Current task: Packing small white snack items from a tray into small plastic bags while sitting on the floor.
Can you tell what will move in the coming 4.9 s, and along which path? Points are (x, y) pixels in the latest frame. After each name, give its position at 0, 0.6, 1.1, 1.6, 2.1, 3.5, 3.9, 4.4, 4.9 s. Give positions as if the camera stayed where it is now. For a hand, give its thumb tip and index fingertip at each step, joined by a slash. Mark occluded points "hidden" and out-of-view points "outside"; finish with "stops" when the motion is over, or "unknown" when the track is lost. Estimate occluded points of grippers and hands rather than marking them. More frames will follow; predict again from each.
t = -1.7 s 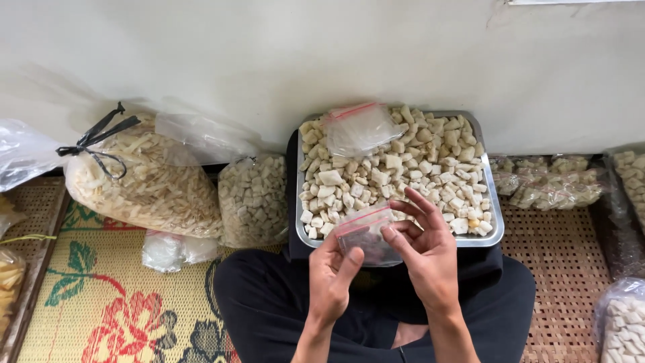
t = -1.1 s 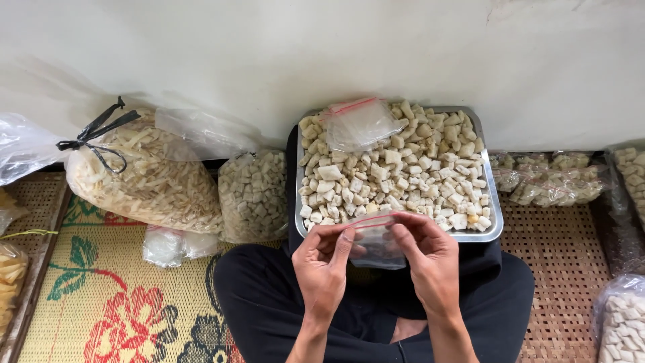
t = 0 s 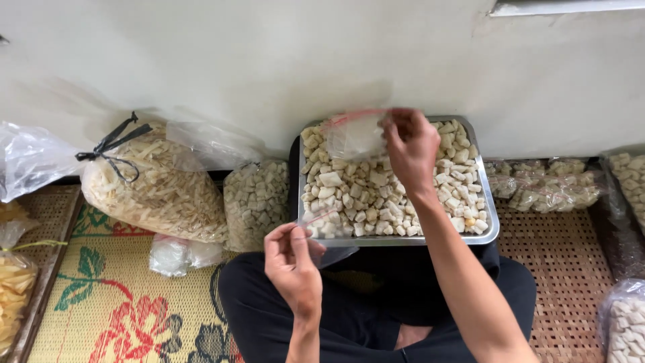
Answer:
small clear zip bag with red seal: (326, 236) (366, 259) (379, 251) (372, 244) (373, 246) (376, 247) (382, 254) (398, 253) (408, 270)
left hand: (299, 232)/(296, 227) (367, 240)/(356, 226) (393, 269)/(393, 257) (382, 267)/(385, 263) (383, 267)/(386, 264) (397, 266)/(394, 261) (389, 266)/(389, 265) (406, 273)/(404, 265) (381, 268)/(382, 265)
right hand: (386, 124)/(391, 111) (382, 250)/(377, 243) (394, 262)/(393, 254) (388, 275)/(382, 258) (397, 276)/(391, 266) (396, 269)/(396, 260) (403, 263)/(414, 253) (410, 270)/(398, 257) (418, 278)/(412, 266)

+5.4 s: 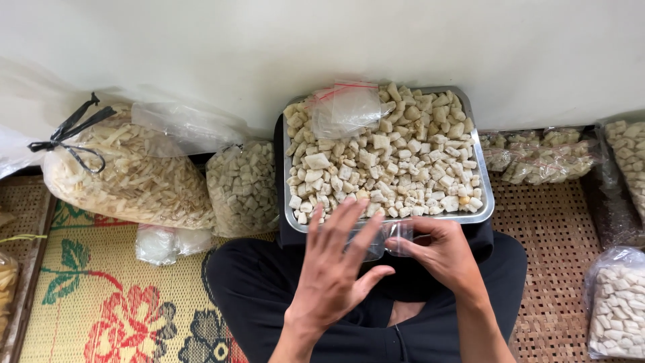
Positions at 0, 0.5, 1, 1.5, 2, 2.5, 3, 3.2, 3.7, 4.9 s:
small clear zip bag with red seal: (383, 240) (375, 233) (366, 241) (369, 240) (376, 206) (367, 191) (364, 192) (364, 194) (371, 189) (365, 193)
small white snack piece: hidden hidden hidden hidden hidden hidden hidden (394, 211) (380, 179) hidden
left hand: (392, 266)/(380, 214) (372, 242)/(374, 207) (354, 246)/(348, 221) (388, 260)/(364, 209) (389, 216)/(379, 178) (389, 198)/(364, 162) (382, 197)/(363, 163) (383, 198)/(366, 166) (386, 196)/(370, 162) (375, 194)/(375, 166)
right hand: (391, 245)/(390, 231) (396, 229)/(384, 222) (401, 235)/(388, 217) (395, 238)/(387, 221) (422, 199)/(411, 190) (416, 205)/(415, 181) (381, 203)/(384, 185) (378, 206)/(382, 188) (391, 186)/(385, 166) (363, 205)/(371, 210)

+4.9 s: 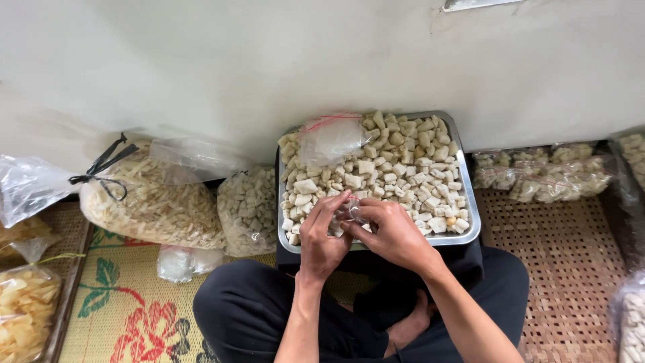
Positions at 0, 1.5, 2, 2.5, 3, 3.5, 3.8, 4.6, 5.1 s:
small clear zip bag with red seal: (347, 215) (341, 210) (335, 210) (334, 211) (337, 215) (338, 218) (335, 218) (344, 215) (347, 215)
small white snack piece: hidden hidden hidden (368, 173) (357, 199) (340, 210) (337, 210) (350, 205) (351, 212)
left hand: (358, 215)/(353, 190) (355, 219)/(337, 190) (350, 219)/(327, 188) (350, 218)/(328, 191) (353, 219)/(336, 193) (348, 217)/(338, 199) (356, 219)/(344, 200) (349, 223)/(334, 188) (360, 224)/(346, 203)
right hand: (345, 226)/(353, 230) (366, 198)/(358, 192) (366, 186)/(359, 163) (370, 182)/(372, 169) (364, 200)/(362, 192) (346, 221)/(352, 208) (347, 209)/(345, 209) (360, 204)/(360, 199) (362, 206)/(363, 203)

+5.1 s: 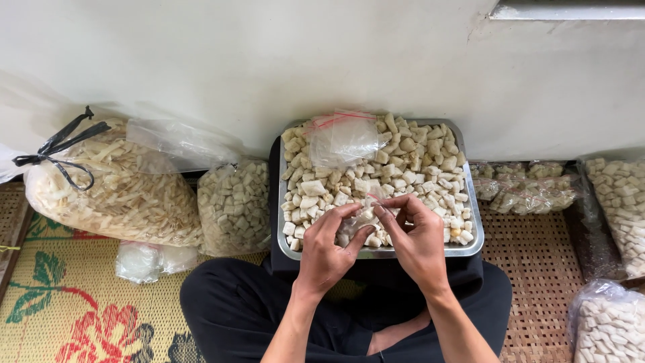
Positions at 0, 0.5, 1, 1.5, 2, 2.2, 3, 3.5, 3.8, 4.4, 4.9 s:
small clear zip bag with red seal: (361, 217) (363, 217) (356, 220) (366, 212) (367, 214) (369, 214) (369, 205) (367, 209) stops
small white snack piece: (366, 214) (358, 216) (353, 219) (366, 209) (362, 213) (359, 215) (353, 203) (350, 205) (354, 207) (348, 211) (347, 211)
left hand: (376, 228)/(363, 204) (367, 220)/(364, 209) (368, 220)/(361, 205) (359, 217)/(354, 209) (367, 220)/(363, 213) (368, 222)/(365, 211) (366, 231)/(349, 186) (362, 227)/(347, 184) (366, 234)/(344, 184) (365, 230)/(350, 192) (369, 236)/(357, 197)
right hand: (377, 208)/(378, 205) (363, 219)/(368, 203) (368, 219)/(376, 221) (381, 208)/(382, 207) (378, 209)/(380, 213) (388, 207)/(387, 218) (386, 203)/(380, 201) (372, 219)/(374, 214) (377, 219)/(382, 215) (390, 205)/(381, 199) (381, 233)/(382, 217)

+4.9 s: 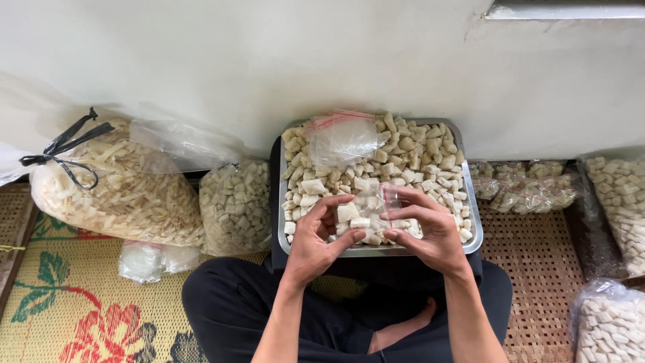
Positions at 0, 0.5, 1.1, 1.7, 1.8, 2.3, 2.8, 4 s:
small white snack piece: hidden hidden hidden hidden hidden hidden (400, 206) (377, 209)
right hand: (380, 234)/(381, 218) (390, 223)/(392, 220) (384, 229)/(383, 219) (397, 214)/(383, 180) (399, 210)/(385, 185) (402, 204)/(383, 187) (407, 223)/(408, 201) (393, 221)/(394, 199)

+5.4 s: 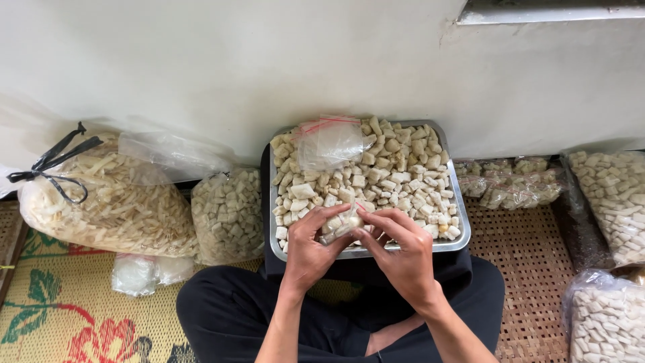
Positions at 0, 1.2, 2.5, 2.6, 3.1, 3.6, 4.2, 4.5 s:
left hand: (360, 239)/(351, 204) (366, 235)/(357, 206) (365, 236)/(354, 202) (364, 240)/(349, 204) (358, 239)/(345, 215) (346, 234)/(342, 203) (349, 229)/(338, 210) (347, 227)/(331, 211)
right hand: (356, 236)/(357, 213) (368, 221)/(371, 203) (374, 222)/(365, 226) (369, 229)/(367, 224) (355, 230)/(363, 205) (369, 217)/(371, 208) (366, 216)/(372, 215) (362, 219)/(368, 217)

